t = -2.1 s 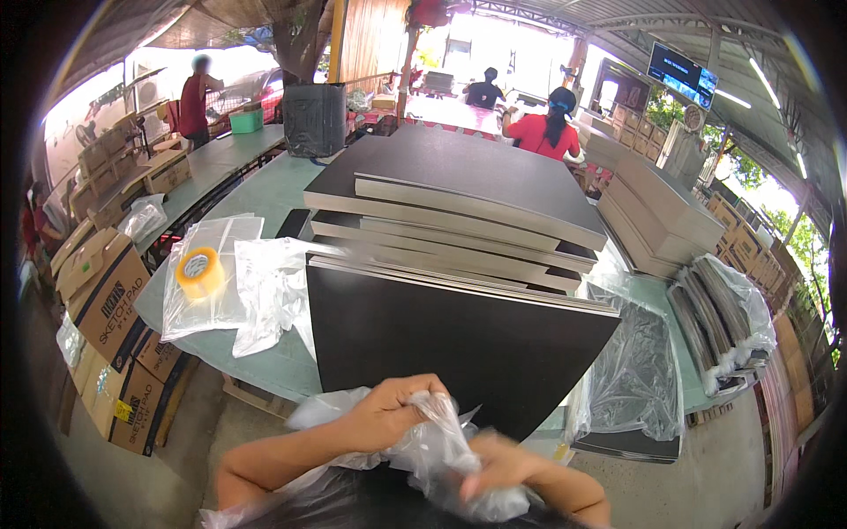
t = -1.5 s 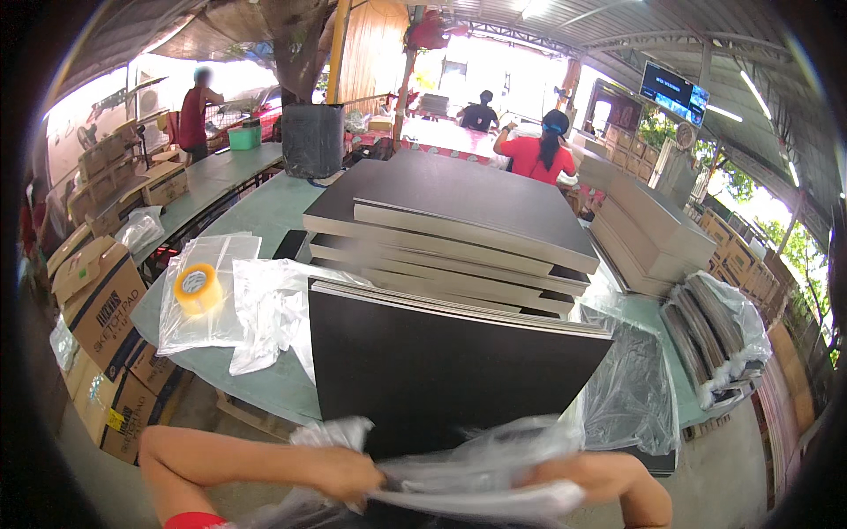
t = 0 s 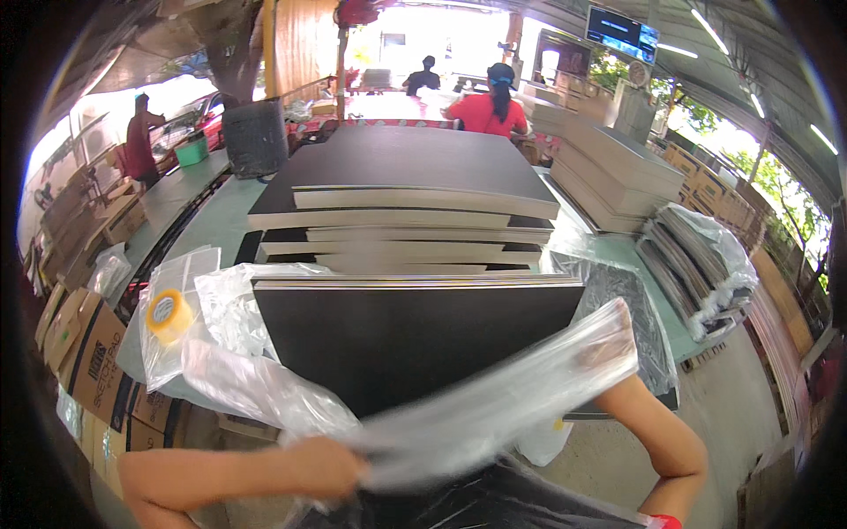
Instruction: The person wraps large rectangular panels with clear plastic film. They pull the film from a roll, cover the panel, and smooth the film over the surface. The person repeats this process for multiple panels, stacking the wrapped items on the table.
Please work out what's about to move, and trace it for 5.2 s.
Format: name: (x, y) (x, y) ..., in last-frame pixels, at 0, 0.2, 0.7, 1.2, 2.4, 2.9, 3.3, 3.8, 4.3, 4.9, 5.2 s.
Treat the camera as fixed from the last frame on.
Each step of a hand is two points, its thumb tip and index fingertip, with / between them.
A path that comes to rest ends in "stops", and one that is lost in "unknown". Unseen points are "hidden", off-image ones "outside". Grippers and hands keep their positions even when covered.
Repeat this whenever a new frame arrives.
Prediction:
large black-and-white board: (414, 341) (414, 341) (414, 341) (411, 394) (428, 516) stops
clear plastic sleeve: (476, 410) (417, 411) (365, 372) (409, 381) (428, 519) stops
clear plastic sleeve: hidden hidden hidden hidden hidden (421, 458) (376, 414) (414, 421) (416, 439) (443, 414) (401, 419)
left hand: (346, 469)/(339, 464) (293, 420)/(289, 414) (202, 346)/(198, 319) (248, 364)/(253, 327) outside (456, 426)/(452, 408) (339, 391)/(334, 375) (401, 438)/(398, 397) (351, 432)/(352, 413) (423, 428)/(422, 431) (360, 378)/(359, 385)
right hand: (573, 359)/(567, 343) (551, 436)/(541, 428) (552, 360)/(541, 326) (610, 361)/(617, 337) (540, 528)/outside (429, 469)/(415, 455) (464, 464)/(442, 442) (436, 454)/(424, 407) (479, 409)/(484, 410) (440, 425)/(441, 395) (477, 485)/(453, 454)

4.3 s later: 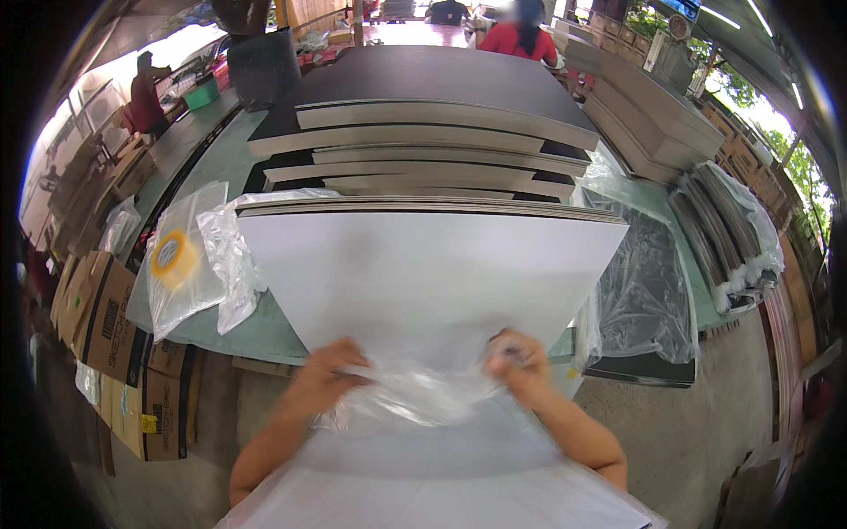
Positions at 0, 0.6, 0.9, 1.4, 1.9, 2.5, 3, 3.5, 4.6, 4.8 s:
clear plastic sleeve: (423, 390) (456, 364) (408, 367) (423, 373) (430, 374) (389, 392) (424, 392) (393, 392) (441, 392) (441, 393)
left hand: (353, 378)/(354, 358) (432, 379)/(431, 381) (362, 320)/(361, 327) (367, 360)/(359, 355) (398, 405)/(384, 399) (380, 397)/(368, 382) (428, 398)/(411, 390) (383, 389)/(374, 377) (432, 393)/(417, 385) (431, 388)/(423, 380)
right hand: (496, 360)/(502, 362) (451, 382)/(454, 344) (486, 445)/(464, 405) (481, 402)/(466, 381) (461, 389)/(473, 398) (422, 388)/(422, 362) (437, 360)/(441, 382) (424, 385)/(424, 373) (451, 355)/(456, 368) (462, 355)/(464, 363)

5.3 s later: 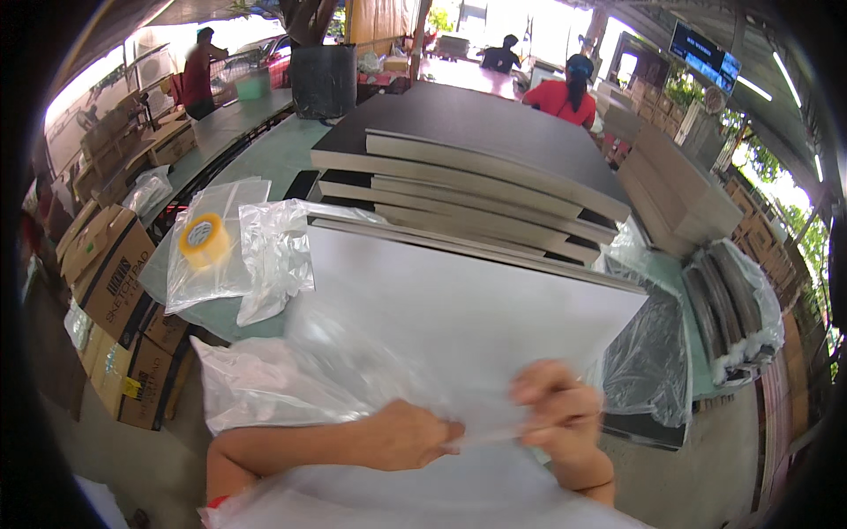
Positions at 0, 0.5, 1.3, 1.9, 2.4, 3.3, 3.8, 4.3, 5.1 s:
large black-and-white board: (463, 324) (463, 324) (463, 324) (463, 324) (463, 324) (429, 456) (430, 473) (445, 489) (445, 489)
clear plastic sleeve: (371, 390) (452, 434) (490, 436) (444, 405) (427, 330) (430, 459) (431, 475) (444, 493) (444, 493)
clear plastic sleeve: hidden hidden hidden hidden hidden hidden hidden (305, 396) (431, 409)
left hand: (441, 440)/(440, 418) (445, 411)/(459, 416) (366, 463)/(364, 454) (308, 394)/(300, 387) (245, 263)/(251, 228) (332, 394)/(330, 390) (305, 484)/(331, 481) (426, 412)/(429, 406) (399, 386)/(411, 342)
right hand: (520, 439)/(526, 418) (478, 482)/(453, 464) (590, 421)/(592, 408) (555, 456)/(546, 446) (637, 353)/(642, 312) (512, 430)/(507, 423) (595, 504)/(564, 513) (448, 454)/(440, 437) (459, 444)/(454, 404)

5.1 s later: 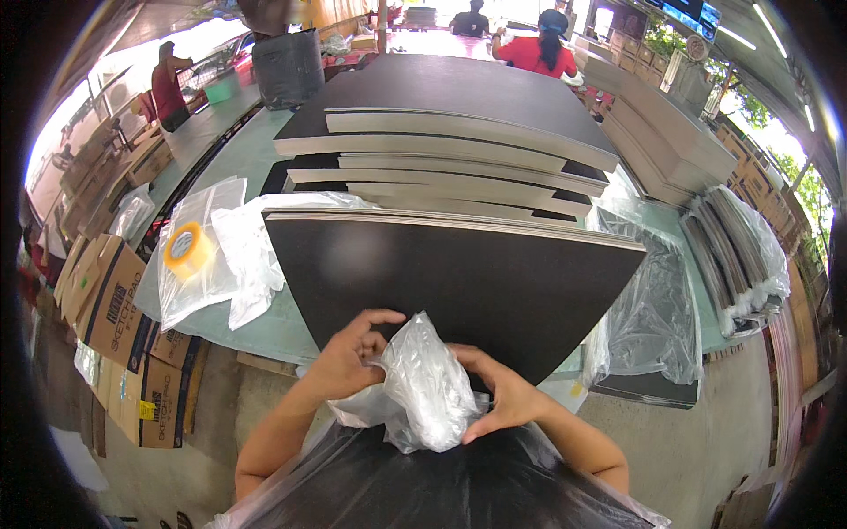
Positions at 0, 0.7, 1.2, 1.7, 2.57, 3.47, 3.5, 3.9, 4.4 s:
clear plastic sleeve: (423, 390) (432, 358) (422, 374) (415, 387) (432, 392) (434, 386) (437, 386) (446, 383) (430, 371)
left hand: (388, 369)/(395, 322) (380, 375)/(372, 339) (425, 418)/(446, 373) (380, 371)/(382, 349) (414, 378)/(406, 372) (395, 364)/(390, 356) (397, 365)/(392, 356) (411, 377)/(410, 363) (182, 403)/(191, 398)
right hand: (456, 425)/(448, 383) (475, 394)/(471, 385) (446, 408)/(441, 371) (450, 400)/(443, 374) (495, 386)/(491, 355) (525, 394)/(510, 367) (527, 390)/(512, 363) (485, 408)/(508, 394) (643, 320)/(638, 317)

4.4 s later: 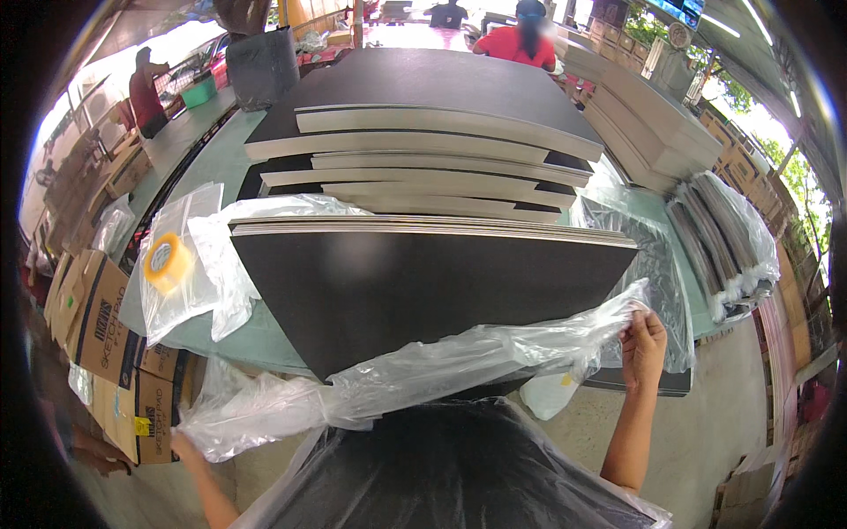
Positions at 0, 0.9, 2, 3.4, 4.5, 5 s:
clear plastic sleeve: (417, 373) (392, 378) (407, 417) (397, 395) (328, 386) (377, 389)
left hand: (181, 416)/(189, 410) (398, 437)/(402, 427) (419, 407)/(422, 394) (427, 396)/(411, 387) (346, 378)/(335, 362) (400, 367)/(401, 367)
right hand: (634, 313)/(629, 310) (544, 322)/(530, 332) (465, 420)/(447, 406) (434, 357)/(440, 385) (446, 380)/(449, 385) (468, 347)/(453, 347)

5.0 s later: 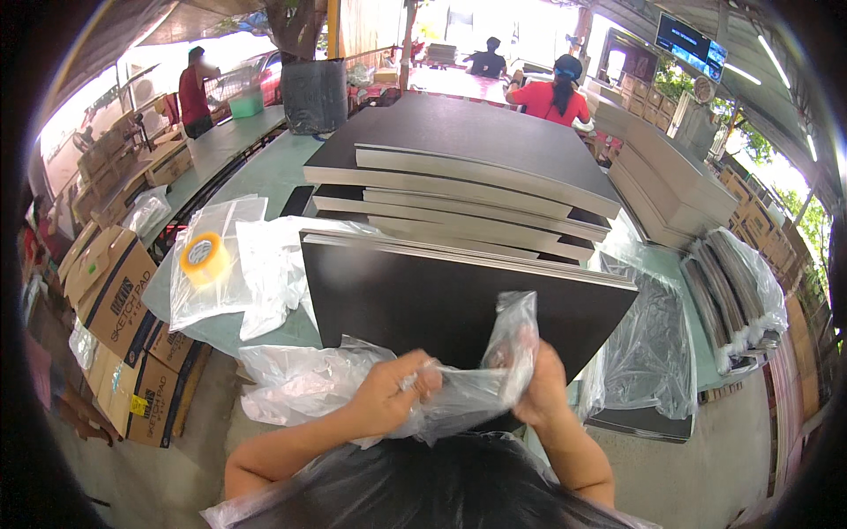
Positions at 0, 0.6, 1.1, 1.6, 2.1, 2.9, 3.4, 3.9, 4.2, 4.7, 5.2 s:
large black-and-white board: (457, 317) (457, 317) (457, 317) (457, 317) (457, 317) (460, 366) (447, 441) (424, 489) (433, 463) (422, 506) (413, 499)
clear plastic sleeve: (410, 394) (457, 452) (471, 388) (394, 407) (428, 413) (453, 371) (448, 445) (426, 507) (434, 470) (423, 510) (414, 504)
left hand: (438, 373)/(435, 377) (386, 461)/(379, 457) (354, 438)/(360, 423) (322, 380)/(325, 373) (307, 438)/(303, 429) (291, 328)/(297, 297) (295, 386)/(309, 396) (265, 516)/(287, 507) (348, 410)/(343, 402) (368, 426)/(360, 407) (311, 445)/(320, 433)
right hand: (495, 365)/(481, 366) (544, 469)/(514, 470) (593, 408)/(591, 376) (538, 489)/(536, 482) (594, 388)/(596, 375) (648, 371)/(653, 352) (588, 420)/(569, 412) (596, 449)/(584, 448) (529, 430)/(536, 420) (499, 434)/(506, 425) (563, 485)/(542, 480)

